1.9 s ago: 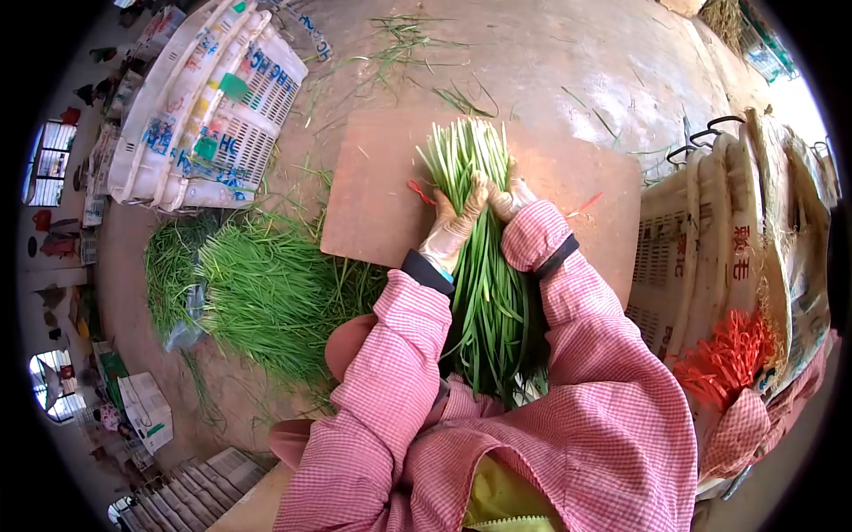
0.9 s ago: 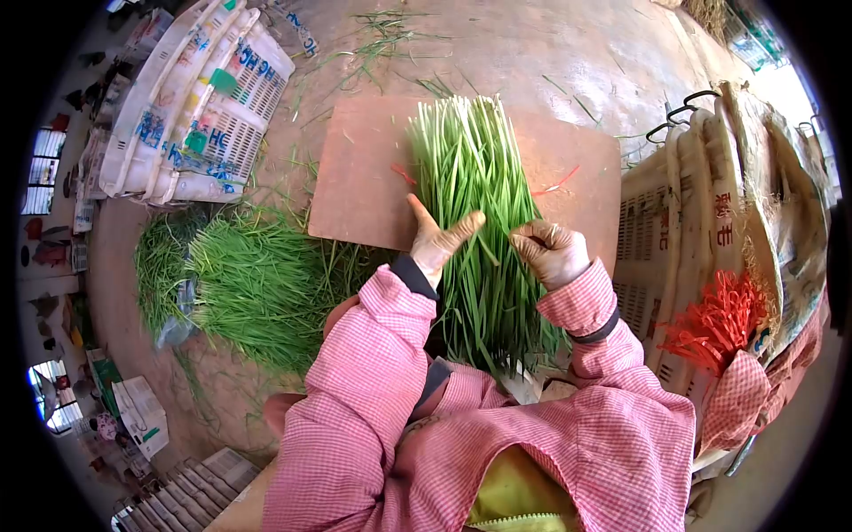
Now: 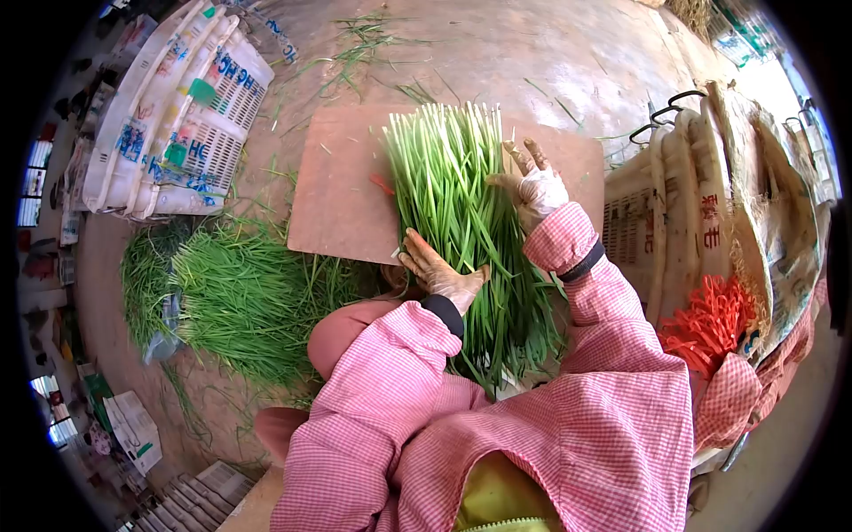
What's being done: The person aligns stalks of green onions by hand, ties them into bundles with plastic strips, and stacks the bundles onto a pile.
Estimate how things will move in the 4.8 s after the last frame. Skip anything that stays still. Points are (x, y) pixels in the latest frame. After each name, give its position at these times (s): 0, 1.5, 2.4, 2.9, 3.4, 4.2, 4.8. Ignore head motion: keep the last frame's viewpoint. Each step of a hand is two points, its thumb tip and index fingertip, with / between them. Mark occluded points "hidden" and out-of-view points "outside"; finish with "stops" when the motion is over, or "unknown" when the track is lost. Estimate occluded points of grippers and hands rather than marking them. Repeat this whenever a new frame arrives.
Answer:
left hand: (485, 267)/(406, 232) (488, 267)/(408, 231) (488, 260)/(411, 229) (488, 261)/(412, 231) (486, 257)/(409, 226) (480, 282)/(397, 234) (390, 171)/(382, 174)
right hand: (504, 197)/(492, 173) (504, 84)/(508, 81) (457, 233)/(463, 243) (402, 155)/(391, 113) (403, 201)/(391, 164) (586, 139)/(583, 141) (537, 190)/(541, 194)

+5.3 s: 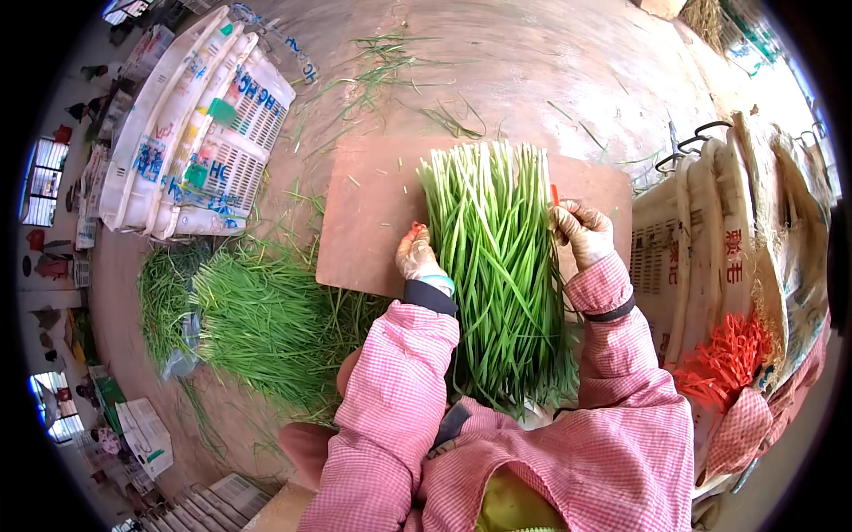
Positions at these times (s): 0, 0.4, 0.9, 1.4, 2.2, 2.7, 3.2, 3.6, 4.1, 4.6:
bundle of green onions: (501, 266) (501, 310) (495, 303) (492, 308) (454, 217) (462, 268) (467, 270) (471, 270) (480, 283) (513, 252)
red plastic strip: (417, 229) (426, 228) (427, 230) (431, 225) (446, 222) (452, 211) (450, 241) (472, 236) (453, 239) (387, 288)
left hand: (422, 228)/(421, 226) (430, 222)/(431, 220) (434, 230)/(428, 225) (433, 229)/(434, 223) (449, 229)/(447, 227) (456, 216)/(447, 210) (441, 178)/(433, 182) (426, 187)/(372, 183) (446, 215)/(448, 205) (445, 268)/(507, 245)
right hand: (556, 211)/(553, 208) (440, 232)/(443, 231) (447, 234)/(449, 236) (444, 235)/(444, 232) (450, 220)/(483, 194) (452, 237)/(455, 220) (463, 249)/(458, 239) (491, 246)/(482, 243) (478, 227)/(473, 232) (424, 244)/(443, 249)

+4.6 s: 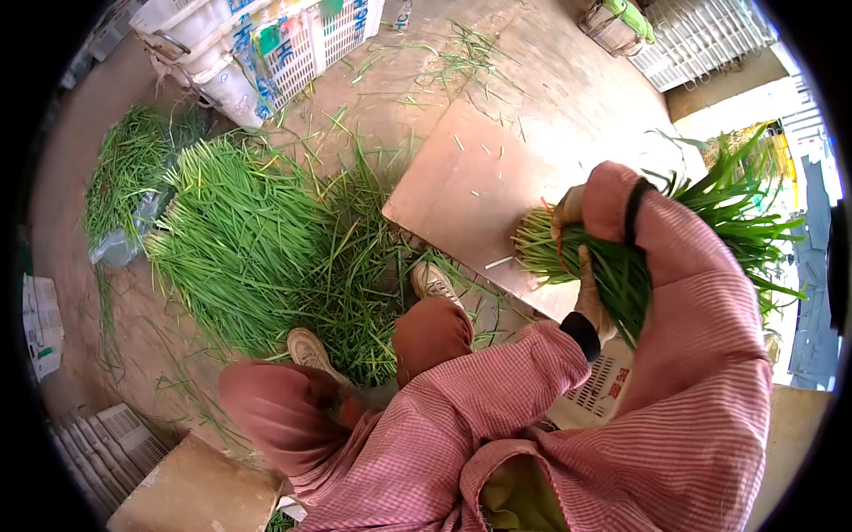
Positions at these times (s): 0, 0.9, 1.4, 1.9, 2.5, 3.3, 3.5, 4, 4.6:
bundle of green onions: (626, 259) (540, 195) (560, 213) (571, 214) (560, 224) (571, 254) (560, 255) (626, 155) (592, 109)
red plastic strip: (559, 247) (526, 195) (524, 217) (545, 234) (516, 224) (549, 274) (536, 280) (580, 250) (553, 222)
left hand: (582, 251)/(628, 254) (491, 285)/(468, 256) (500, 260)/(492, 200) (509, 267)/(512, 201) (514, 267)/(499, 195) (559, 277)/(530, 282) (535, 302)/(508, 274) (596, 261)/(601, 196) (561, 235)/(547, 186)
right hand: (566, 228)/(568, 238) (525, 221)/(522, 214) (525, 242)/(520, 239) (555, 260)/(552, 254) (570, 268)/(567, 261) (562, 311)/(532, 304) (542, 321)/(528, 303) (565, 272)/(578, 231) (582, 261)/(576, 219)

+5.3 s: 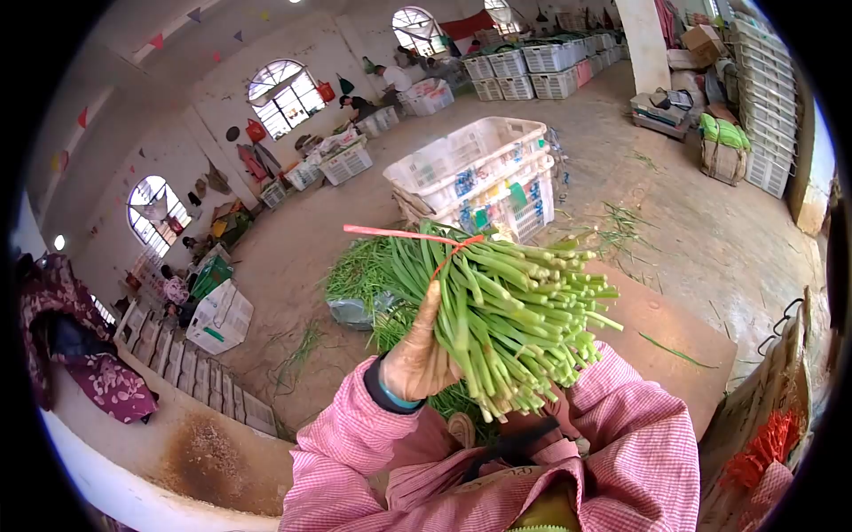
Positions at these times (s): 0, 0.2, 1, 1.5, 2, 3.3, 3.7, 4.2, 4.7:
bundle of green onions: (486, 306) (399, 265) (417, 424) (411, 420) (414, 417) (409, 431) (397, 436) (403, 432) (404, 427)
red plastic strip: (453, 245) (316, 225) (415, 425) (413, 427) (414, 431) (405, 429) (394, 428) stops
left hand: (429, 292)/(491, 303) (193, 365)/(337, 427) (399, 464)/(427, 452) (408, 464)/(427, 443) (404, 463)/(425, 439) (430, 454)/(381, 427) (424, 453)/(373, 430) (424, 445)/(377, 419) (427, 439)/(379, 418)
right hand: (482, 309)/(486, 260) (392, 329)/(400, 268) (400, 375)/(386, 352) (425, 364)/(420, 345) (465, 267)/(470, 244) (440, 399)/(444, 386) (405, 440)/(394, 419) (408, 424)/(411, 417) (427, 430)/(426, 427)

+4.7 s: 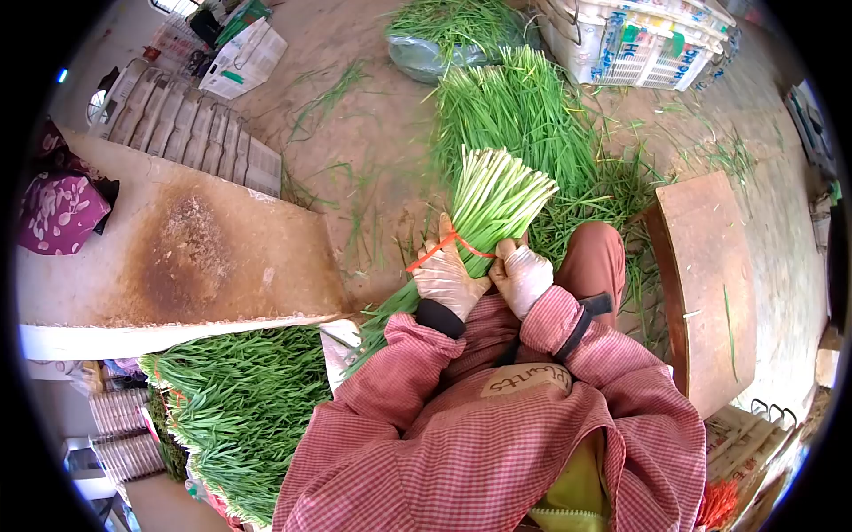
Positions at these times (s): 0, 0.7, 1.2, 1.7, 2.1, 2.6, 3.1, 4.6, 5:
bundle of green onions: (471, 246) (484, 210) (479, 238) (471, 250) (438, 265) (499, 318) (457, 228) (402, 253) (410, 351)
red plastic strip: (457, 239) (438, 194) (478, 262) (465, 263) (407, 248) (453, 321) (422, 192) hidden (418, 347)
left hand: (495, 274)/(438, 219) (479, 260)/(447, 224) (481, 253)/(468, 228) (479, 261)/(451, 235) (437, 272)/(458, 239) (482, 344)/(504, 301) (401, 181)/(461, 163) (443, 260)/(413, 149) (316, 357)/(357, 133)
right hand: (501, 263)/(504, 259) (440, 220)/(436, 221) (478, 316)/(472, 300) (569, 191)/(572, 195) (563, 233)/(540, 173) (583, 108)/(569, 95) (532, 149)/(476, 125) (383, 300)/(352, 99) (367, 201)/(372, 110)

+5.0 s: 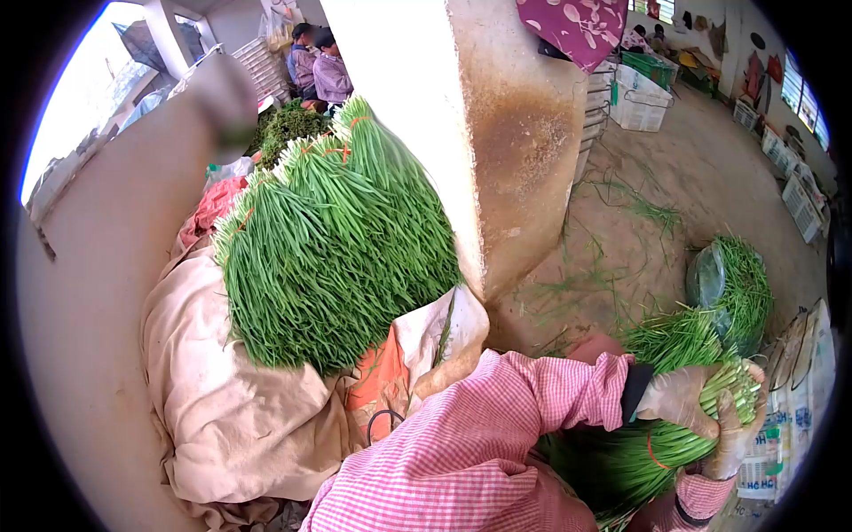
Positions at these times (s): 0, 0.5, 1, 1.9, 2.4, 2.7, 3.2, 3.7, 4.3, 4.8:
bundle of green onions: (646, 446) (491, 189) (376, 166) hidden hidden hidden hidden hidden hidden hidden
red plastic strip: (652, 450) (489, 196) hidden hidden hidden hidden hidden hidden hidden hidden
handful of green onions: hidden hidden hidden hidden hidden hidden hidden hidden (681, 345) (701, 344)
left hand: (714, 435)/(750, 381) (492, 234)/(486, 166) (395, 208)/(371, 183) (672, 459)/(695, 449) outside (680, 494)/(699, 489) (667, 402)/(675, 390) (686, 334)/(680, 324) (693, 337)/(687, 315) (695, 314)/(686, 296)
right hand: (726, 397)/(748, 368) (704, 194)/(726, 157) (625, 286)/(635, 265) outside unknown

